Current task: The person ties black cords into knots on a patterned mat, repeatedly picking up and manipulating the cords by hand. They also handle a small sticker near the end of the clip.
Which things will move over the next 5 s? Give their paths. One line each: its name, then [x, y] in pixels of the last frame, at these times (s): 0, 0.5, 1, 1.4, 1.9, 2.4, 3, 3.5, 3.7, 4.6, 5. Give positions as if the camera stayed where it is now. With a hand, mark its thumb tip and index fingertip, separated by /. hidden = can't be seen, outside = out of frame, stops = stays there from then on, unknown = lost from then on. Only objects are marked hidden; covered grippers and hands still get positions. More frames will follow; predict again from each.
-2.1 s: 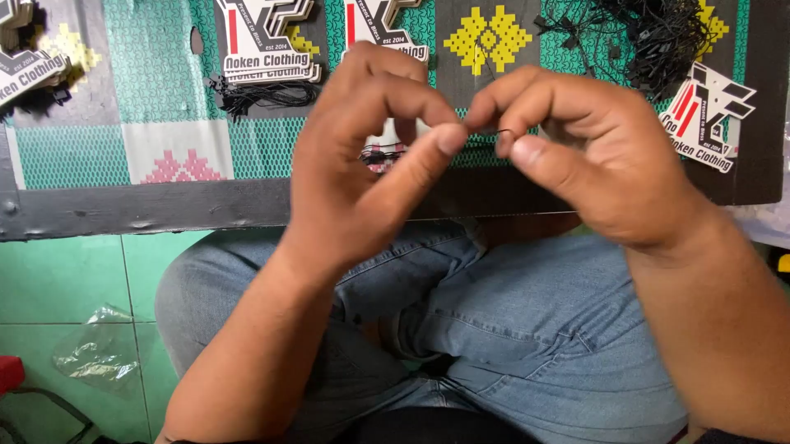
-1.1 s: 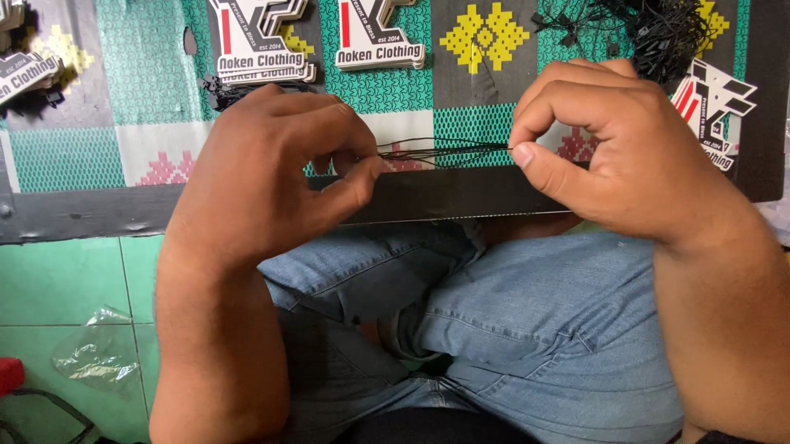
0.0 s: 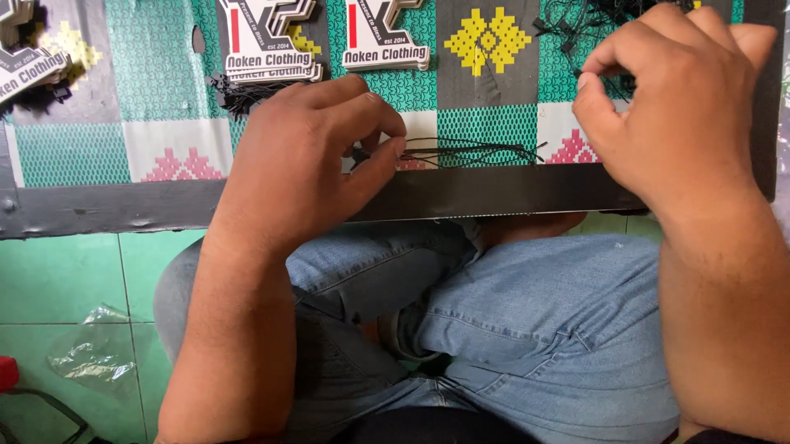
black tag cord: [579, 73] [513, 143] [506, 157] [489, 154] [460, 146] hidden hidden hidden hidden hidden hidden
black tag cord: hidden hidden hidden hidden hidden hidden [585, 93] [496, 136] [494, 143] [461, 138] hidden
left hand: [391, 139]/[391, 141] [509, 154]/[510, 131] [501, 163]/[498, 147] [481, 161]/[478, 138] [421, 148]/[399, 151] [361, 143]/[356, 127] [399, 147]/[398, 136] [501, 157]/[494, 121] [495, 149]/[481, 136] [435, 139]/[424, 136] [382, 136]/[375, 112]
right hand: [592, 78]/[592, 79] [506, 150]/[519, 146] [516, 162]/[491, 125] [480, 173]/[472, 132] [517, 154]/[513, 162] [554, 113]/[564, 95] [573, 89]/[583, 98] [492, 145]/[518, 124] [498, 130]/[516, 129] [501, 140]/[489, 142] [533, 79]/[539, 48]

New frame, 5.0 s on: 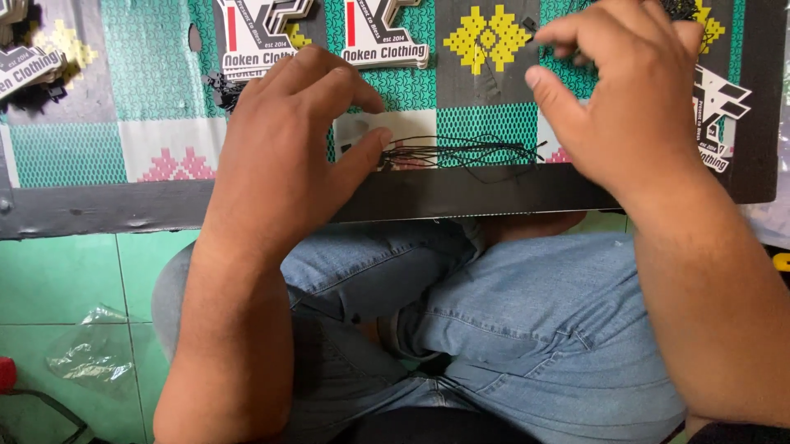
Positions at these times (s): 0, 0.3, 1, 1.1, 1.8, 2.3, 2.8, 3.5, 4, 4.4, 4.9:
bundle of black cords: [451, 153] [451, 153] [451, 153] [451, 153] [451, 153] [451, 153] [451, 153] [451, 153] [451, 153] [434, 158] [433, 160]
black tag cord: [533, 28] [540, 44] [601, 12] [581, 23] [479, 129] [467, 80] [401, 89] [435, 131] hidden hidden hidden
left hand: [380, 134]/[372, 109] [399, 126]/[385, 103] [431, 120]/[424, 100] [461, 128]/[457, 80] [482, 130]/[478, 125] [378, 63]/[374, 77] [386, 72]/[382, 88] [391, 122]/[377, 118] [398, 167]/[389, 122] [411, 161]/[392, 157] [403, 160]/[389, 152]
right hand: [532, 76]/[539, 44] [535, 48]/[545, 52] outside/[611, 23] [586, 22]/[610, 11] [496, 112]/[511, 100] [584, 74]/[593, 60] [671, 4]/outside [526, 131]/[514, 124] [492, 169]/[496, 123] [470, 164]/[485, 161] [474, 164]/[489, 164]

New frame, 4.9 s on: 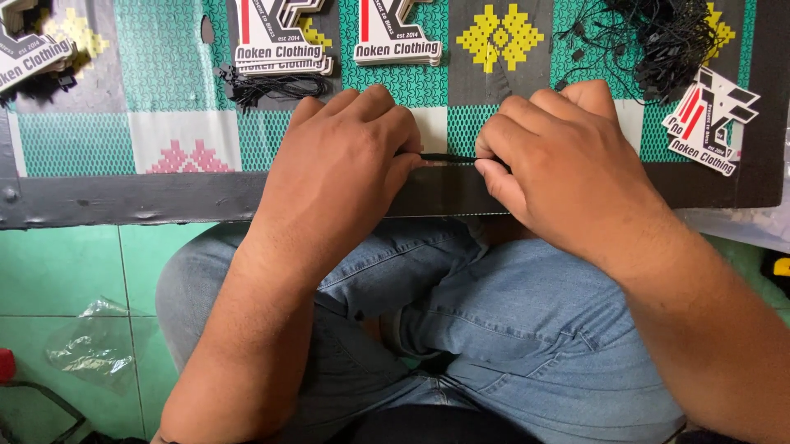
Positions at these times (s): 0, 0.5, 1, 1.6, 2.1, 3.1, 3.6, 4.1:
bundle of black cords: [449, 158] [451, 160] [450, 164] [450, 156] [454, 158] [484, 134] [497, 129] [486, 150]
left hand: [414, 158]/[401, 150] [436, 166]/[432, 136] [424, 142]/[413, 154] [426, 145]/[414, 153] [434, 164]/[418, 152] [473, 153]/[457, 152] [490, 147]/[480, 160] [496, 152]/[500, 152]
right hand: [484, 164]/[499, 164] [469, 168]/[471, 140] [469, 171]/[485, 166] [476, 157]/[486, 156] [472, 160]/[474, 157] [487, 133]/[485, 135] [505, 141]/[485, 144] [495, 156]/[477, 168]

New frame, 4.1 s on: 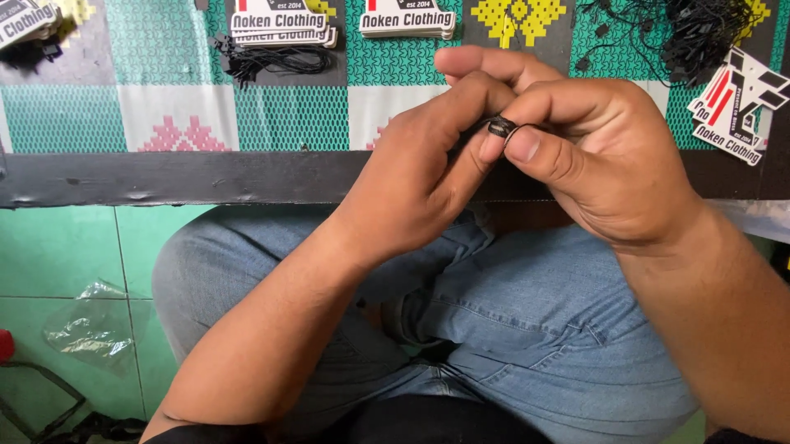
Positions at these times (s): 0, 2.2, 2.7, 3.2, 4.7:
left hand: [507, 133]/[510, 134] [493, 128]/[494, 143] [496, 128]/[498, 144] [500, 127]/[501, 142] [480, 94]/[487, 68]
right hand: [506, 138]/[485, 151] [699, 57]/[695, 43] unknown

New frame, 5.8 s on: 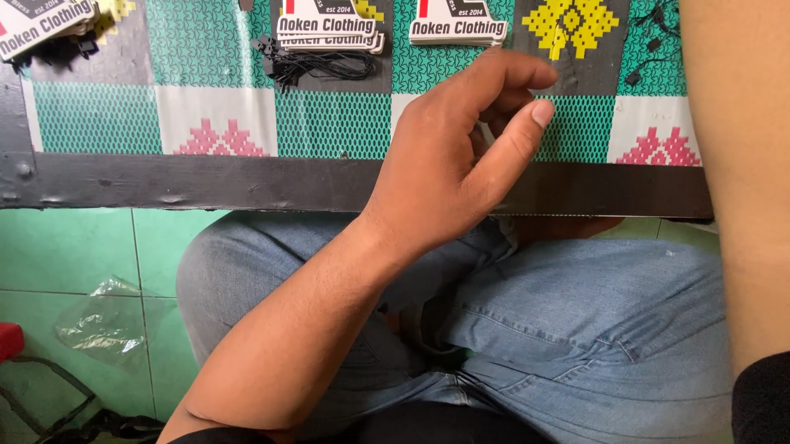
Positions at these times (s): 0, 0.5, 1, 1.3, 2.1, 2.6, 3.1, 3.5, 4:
black tag cord: hidden [666, 59] [666, 59] [642, 67] [591, 120] [563, 148] [540, 150] stops
black tag cord: hidden hidden hidden hidden hidden hidden hidden [649, 46] [642, 68]
left hand: [541, 110]/[549, 85] [545, 104]/[553, 82] [535, 92]/[543, 78] [540, 99]/[546, 85] [553, 126]/[540, 127] [495, 153]/[493, 148] [429, 149]/[419, 153] [417, 156]/[425, 142] [436, 140]/[443, 127]

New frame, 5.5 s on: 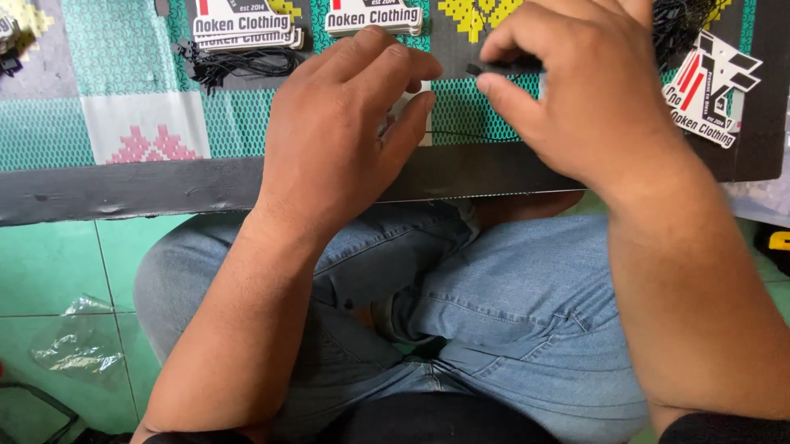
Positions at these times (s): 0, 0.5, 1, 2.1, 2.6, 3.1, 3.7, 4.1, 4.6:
black tag cord: [494, 69] [437, 91] [428, 99] [468, 124] stops
black tag cord: hidden hidden hidden hidden hidden hidden [476, 62] [452, 118] [452, 118]
left hand: [429, 93]/[430, 76] [433, 99]/[427, 78] [421, 104]/[412, 99] [372, 140]/[368, 105] [366, 123]/[363, 98] [445, 93]/[425, 18] [388, 83]/[387, 85] [375, 122]/[373, 106] [366, 109]/[372, 91]
right hand: [483, 77]/[492, 63] [452, 90]/[465, 87] [453, 97]/[456, 89] [578, 28]/[604, 25] unknown

